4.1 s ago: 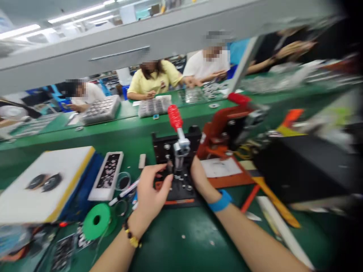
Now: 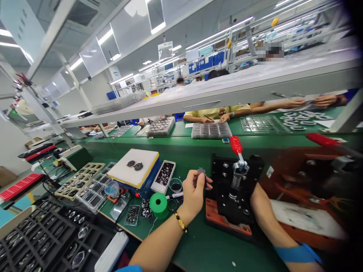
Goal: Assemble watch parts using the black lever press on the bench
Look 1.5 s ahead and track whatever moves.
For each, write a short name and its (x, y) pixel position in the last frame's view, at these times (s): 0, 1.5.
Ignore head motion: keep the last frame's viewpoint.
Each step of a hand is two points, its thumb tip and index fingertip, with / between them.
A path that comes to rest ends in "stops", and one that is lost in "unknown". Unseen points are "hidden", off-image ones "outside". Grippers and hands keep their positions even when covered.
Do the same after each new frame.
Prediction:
left hand: (246, 175)/(248, 179) (182, 148)/(176, 145)
right hand: (292, 182)/(283, 181) (289, 182)/(275, 183)

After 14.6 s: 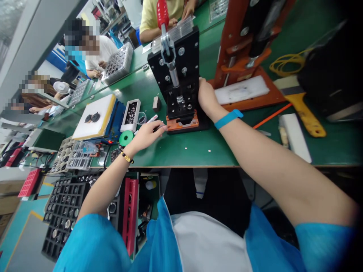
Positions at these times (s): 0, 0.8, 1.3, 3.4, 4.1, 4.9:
left hand: (211, 127)/(208, 134) (204, 92)/(205, 102) (211, 101)/(211, 104) unknown
right hand: (247, 73)/(234, 88) (245, 77)/(237, 90) (247, 70)/(236, 90) (245, 83)/(238, 94) (243, 79)/(237, 91) (242, 80)/(240, 89)

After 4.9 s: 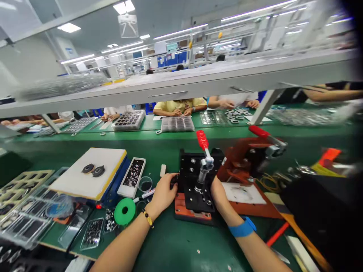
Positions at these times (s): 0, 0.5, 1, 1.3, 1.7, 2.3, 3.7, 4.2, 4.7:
small dark round watch part: (174, 181) (177, 191) (178, 183) (182, 174) (182, 171) (180, 170) (176, 164) (170, 170) (172, 169)
left hand: (219, 186)/(223, 176) (219, 185)/(223, 177) (220, 183)/(223, 178) (221, 180)/(222, 180) (222, 180)/(221, 179) (220, 183)/(219, 174) (215, 176)/(214, 170) (211, 171)/(212, 174) (212, 169)/(211, 181)

